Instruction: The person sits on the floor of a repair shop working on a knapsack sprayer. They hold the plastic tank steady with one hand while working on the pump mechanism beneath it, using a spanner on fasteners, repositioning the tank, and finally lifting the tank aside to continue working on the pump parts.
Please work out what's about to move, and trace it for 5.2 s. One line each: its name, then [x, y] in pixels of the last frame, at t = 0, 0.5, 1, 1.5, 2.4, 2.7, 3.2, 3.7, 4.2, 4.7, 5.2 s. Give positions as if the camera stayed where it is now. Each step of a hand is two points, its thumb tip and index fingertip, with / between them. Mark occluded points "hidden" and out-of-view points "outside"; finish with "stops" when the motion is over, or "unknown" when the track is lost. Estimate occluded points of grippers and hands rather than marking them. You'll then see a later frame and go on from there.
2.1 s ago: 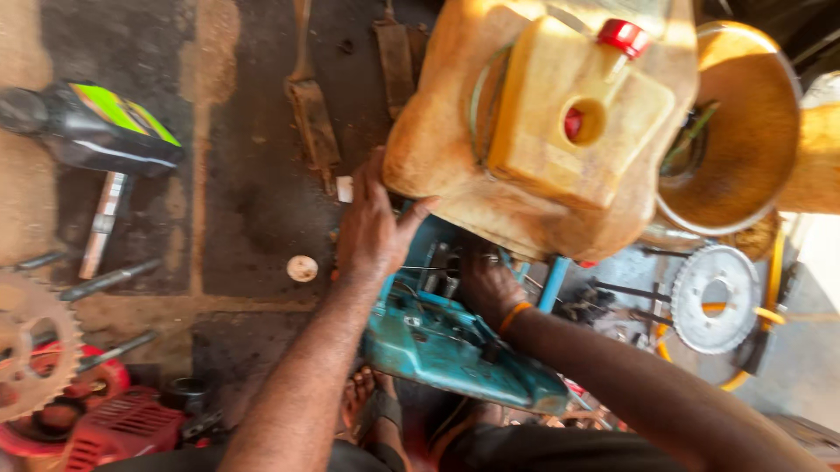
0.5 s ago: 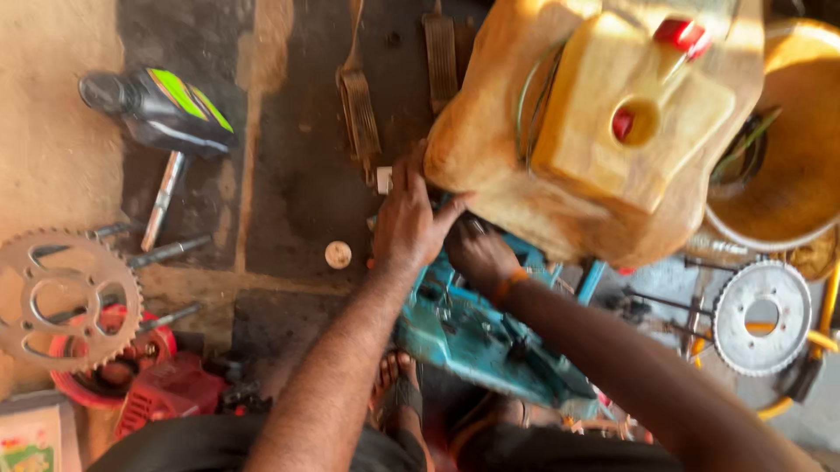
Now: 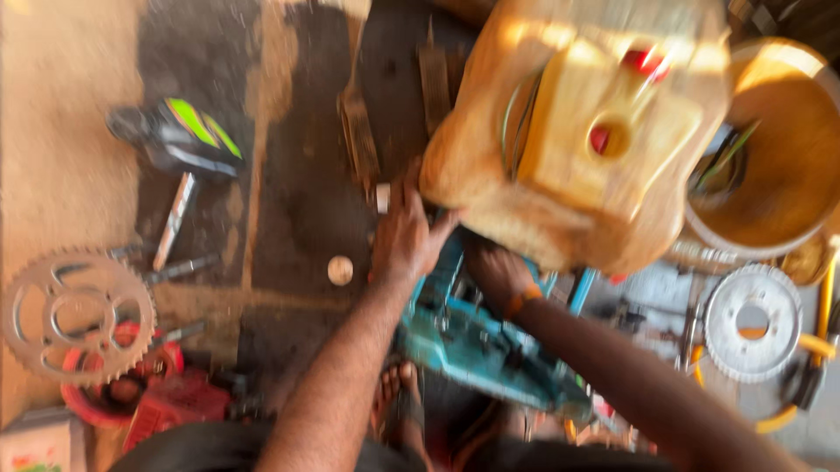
yellowed knapsack sprayer with teal base: [564, 186] [557, 171] [574, 164] stops
small dark cleaning rag: [470, 240] [538, 266] [758, 220] [738, 220] [726, 224] [720, 223] [712, 222] [704, 216] [704, 215] [708, 218] [700, 219]
left hand: [466, 211]/[412, 161] [469, 195]/[404, 146] [554, 135]/[509, 76] unknown
right hand: [469, 266]/[457, 246] [541, 266]/[545, 261] [778, 225]/[763, 210] [755, 224]/[742, 213] [739, 210]/[742, 197] [736, 212]/[744, 196] [718, 218]/[723, 201] [705, 215]/[712, 196] [701, 214]/[708, 197] stops

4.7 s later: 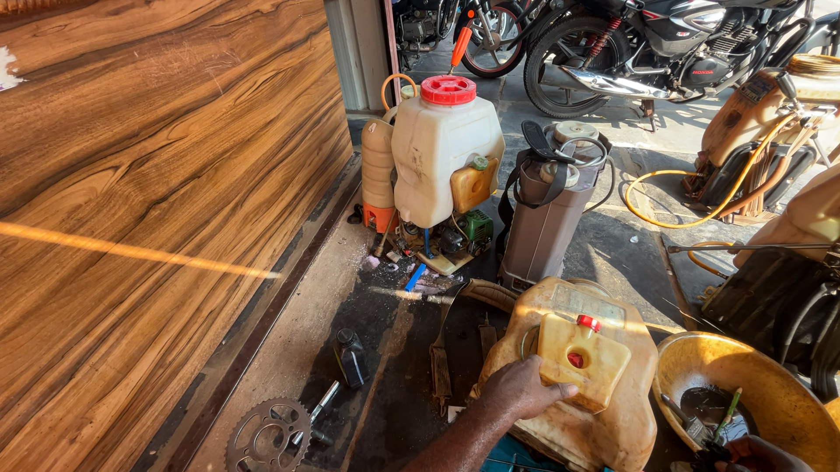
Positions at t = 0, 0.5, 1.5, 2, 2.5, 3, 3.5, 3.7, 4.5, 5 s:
small dark cleaning rag: [711, 456] [706, 458] [713, 456] [709, 456] [704, 457] [700, 458] [721, 443] [729, 437] [757, 418] [712, 427]

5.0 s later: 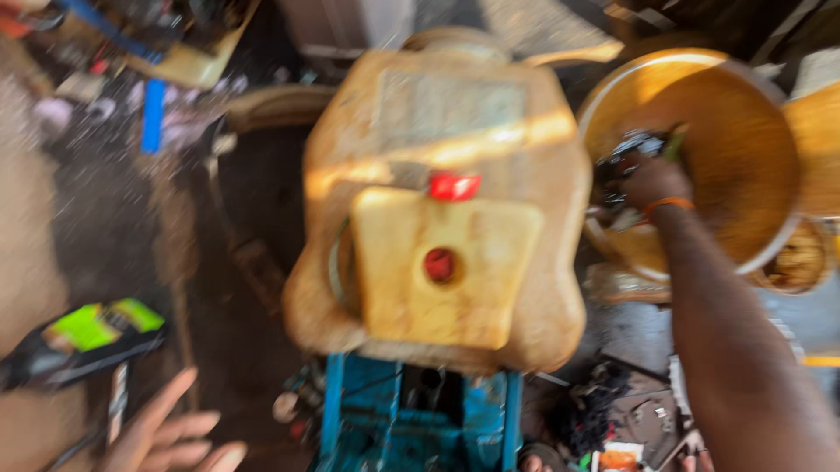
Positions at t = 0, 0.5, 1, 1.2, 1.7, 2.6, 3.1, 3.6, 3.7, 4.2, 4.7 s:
yellowed knapsack sprayer with teal base: [437, 269] [437, 269] [449, 279] [453, 253] [431, 287] [404, 440] [336, 390] [325, 333] [318, 320] [285, 325] [277, 315]
small dark cleaning rag: [622, 170] [708, 142] outside outside outside outside outside [638, 282] [520, 338] hidden hidden
left hand: [208, 430]/[185, 377] outside/[256, 405] [477, 214]/[424, 142] [499, 177]/[463, 146] [477, 266]/[448, 243] [555, 291]/[427, 228] outside outside outside outside outside
right hand: [610, 184]/[627, 169] [703, 127]/[701, 106] outside outside outside outside/[823, 117] outside [638, 282]/[650, 242] [525, 341]/[536, 311] [364, 422]/[369, 404] [343, 446]/[342, 424]

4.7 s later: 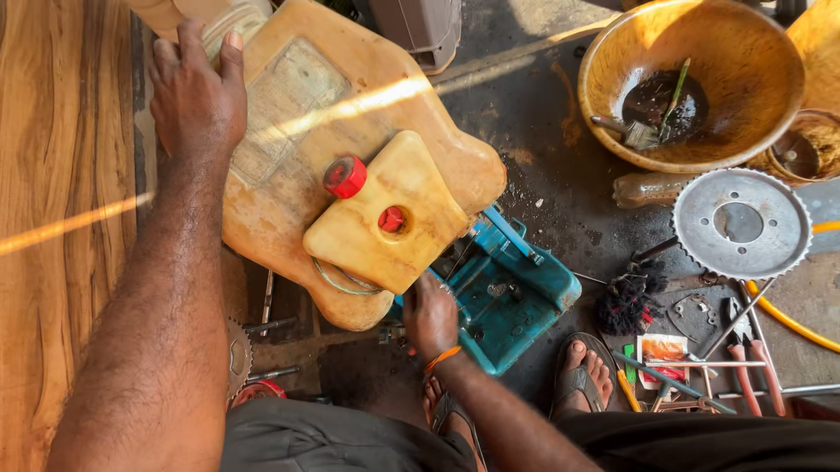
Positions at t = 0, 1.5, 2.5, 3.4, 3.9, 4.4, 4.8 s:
small dark cleaning rag: hidden hidden hidden hidden [447, 248] [455, 230] [450, 231]
left hand: [234, 44]/[189, 20] [232, 40]/[184, 23] [229, 41]/[178, 21] [240, 51]/[181, 33] [224, 42]/[174, 31] [216, 48]/[182, 50] [208, 55]/[177, 61]
right hand: [416, 279]/[415, 258] [419, 281]/[422, 266] [458, 245]/[466, 233] [435, 259]/[435, 246] [426, 242]/[435, 226] [434, 234]/[433, 226] [430, 236]/[436, 218]

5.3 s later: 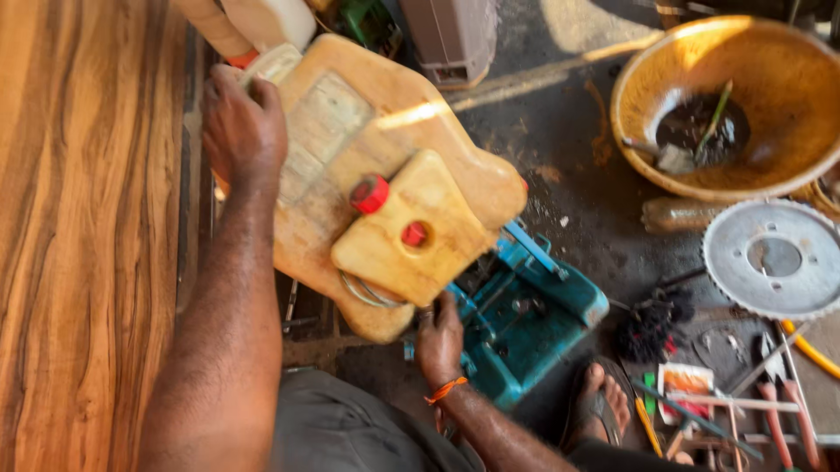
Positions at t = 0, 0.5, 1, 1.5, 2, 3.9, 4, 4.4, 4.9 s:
yellowed knapsack sprayer with teal base: [400, 216] [407, 213] [406, 213] [410, 215] [417, 213] [419, 209] [419, 210] [415, 212] [410, 215]
left hand: [258, 78]/[231, 75] [253, 79]/[237, 75] [257, 79]/[241, 77] [259, 77]/[243, 76] stops
right hand: [429, 290]/[433, 277] [432, 289]/[438, 280] [429, 294]/[431, 284] [441, 281]/[445, 273] [449, 279]/[455, 267] [454, 280]/[457, 265] [453, 286]/[456, 268] [496, 253]/[503, 248] [484, 265]/[484, 255]

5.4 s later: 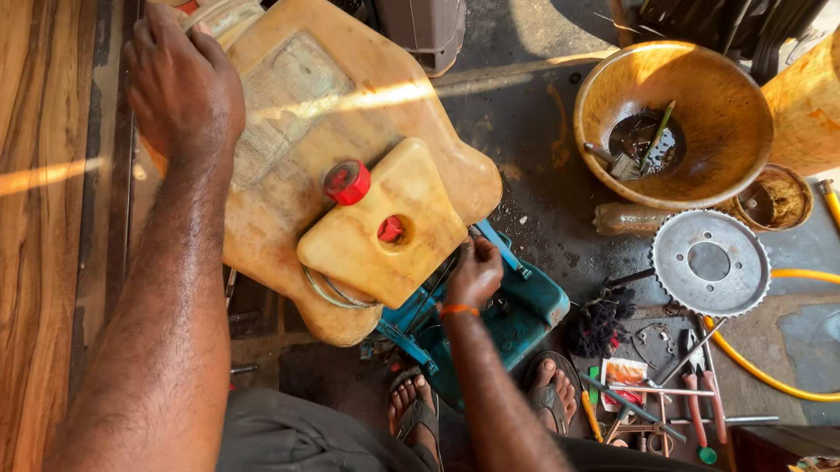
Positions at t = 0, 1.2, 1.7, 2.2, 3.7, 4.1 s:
small dark cleaning rag: [475, 244] [473, 266] [469, 255] [470, 256] hidden hidden
left hand: [192, 36]/[164, 14] [197, 35]/[167, 14] [202, 36]/[183, 28] [202, 37]/[178, 23] [210, 47]/[189, 44] [206, 46]/[181, 39]
right hand: [468, 241]/[473, 243] [465, 248]/[473, 237] [463, 251]/[471, 238] [463, 242]/[473, 228] [423, 283]/[419, 263] [438, 255]/[443, 242]

